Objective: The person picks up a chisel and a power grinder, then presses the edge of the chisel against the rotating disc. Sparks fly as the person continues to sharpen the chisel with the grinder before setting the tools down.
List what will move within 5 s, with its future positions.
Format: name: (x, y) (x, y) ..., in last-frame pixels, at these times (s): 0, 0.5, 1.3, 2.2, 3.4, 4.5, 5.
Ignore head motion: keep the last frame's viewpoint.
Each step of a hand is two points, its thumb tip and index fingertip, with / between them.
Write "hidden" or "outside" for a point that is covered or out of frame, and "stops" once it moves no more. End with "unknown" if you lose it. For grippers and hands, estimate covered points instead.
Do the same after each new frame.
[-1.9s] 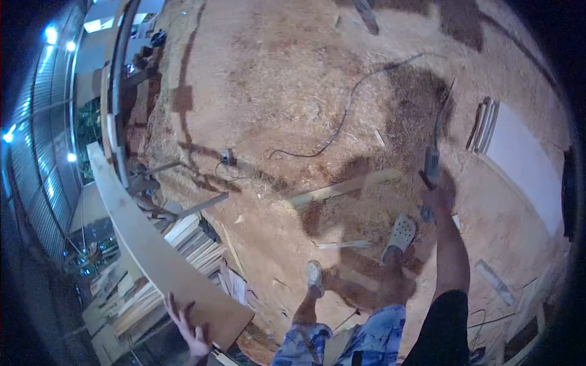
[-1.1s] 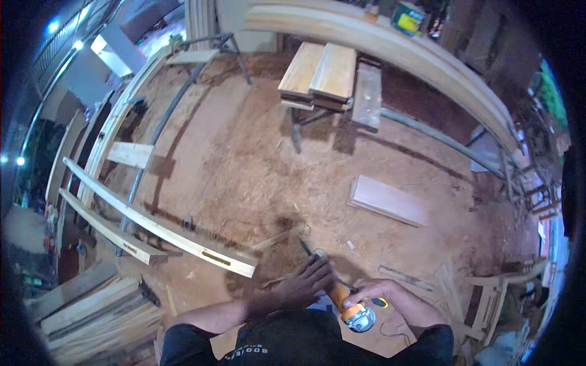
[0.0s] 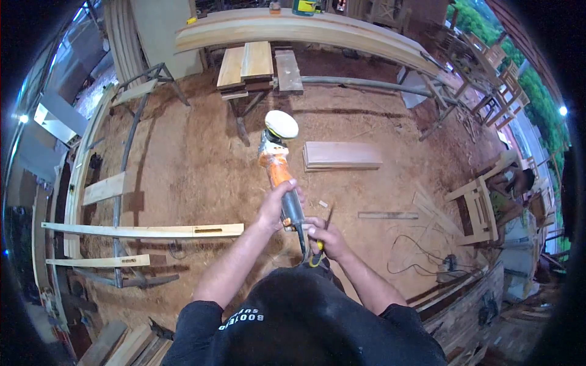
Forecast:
orange angle grinder: (279, 174) (277, 178) (273, 181) (291, 175) (340, 315) (348, 325) (353, 332)
yellow-handled chisel: (323, 236) (316, 230) (339, 233) (331, 251) (362, 365) outside outside
left hand: (292, 181)/(298, 189) (287, 179)/(295, 188) (279, 184)/(284, 191) (284, 181)/(286, 188) (327, 322)/(325, 324) (338, 333)/(337, 332) (343, 340)/(340, 340)
right hand: (307, 231)/(300, 221) (295, 227)/(303, 215) (335, 221)/(333, 220) (347, 242)/(342, 230) (369, 353)/(375, 352) outside outside

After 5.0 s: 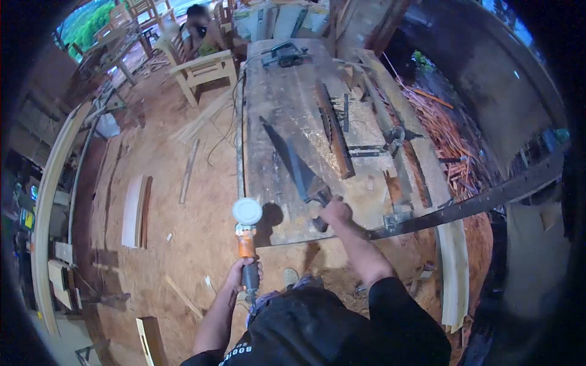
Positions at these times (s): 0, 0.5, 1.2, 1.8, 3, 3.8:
orange angle grinder: (246, 247) (265, 247) stops
yellow-handled chisel: (331, 206) (349, 211) (312, 239) (297, 217) (293, 206) (294, 204)
left hand: (250, 259)/(257, 258) (267, 258)/(274, 258) (259, 251)/(272, 261) stops
right hand: (322, 207)/(340, 200) (340, 207)/(344, 203) (300, 222)/(295, 215) (275, 221)/(272, 211) stops

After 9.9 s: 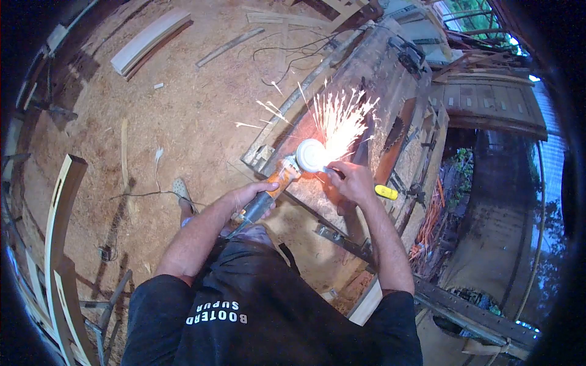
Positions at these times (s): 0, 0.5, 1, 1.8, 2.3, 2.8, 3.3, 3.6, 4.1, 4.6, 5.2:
yellow-handled chisel: (358, 181) (357, 180) (357, 179) (358, 177) (357, 179) (357, 184) (341, 213) (342, 216) (361, 196) (358, 185) (357, 185)
right hand: (331, 173)/(331, 167) (331, 171)/(332, 165) (330, 171)/(330, 164) (331, 168)/(332, 161) (331, 171)/(331, 165) (332, 176)/(332, 166) (358, 189)/(342, 178) (359, 189)/(345, 179) (340, 181)/(342, 173) (332, 177)/(334, 171) (331, 176)/(331, 169)

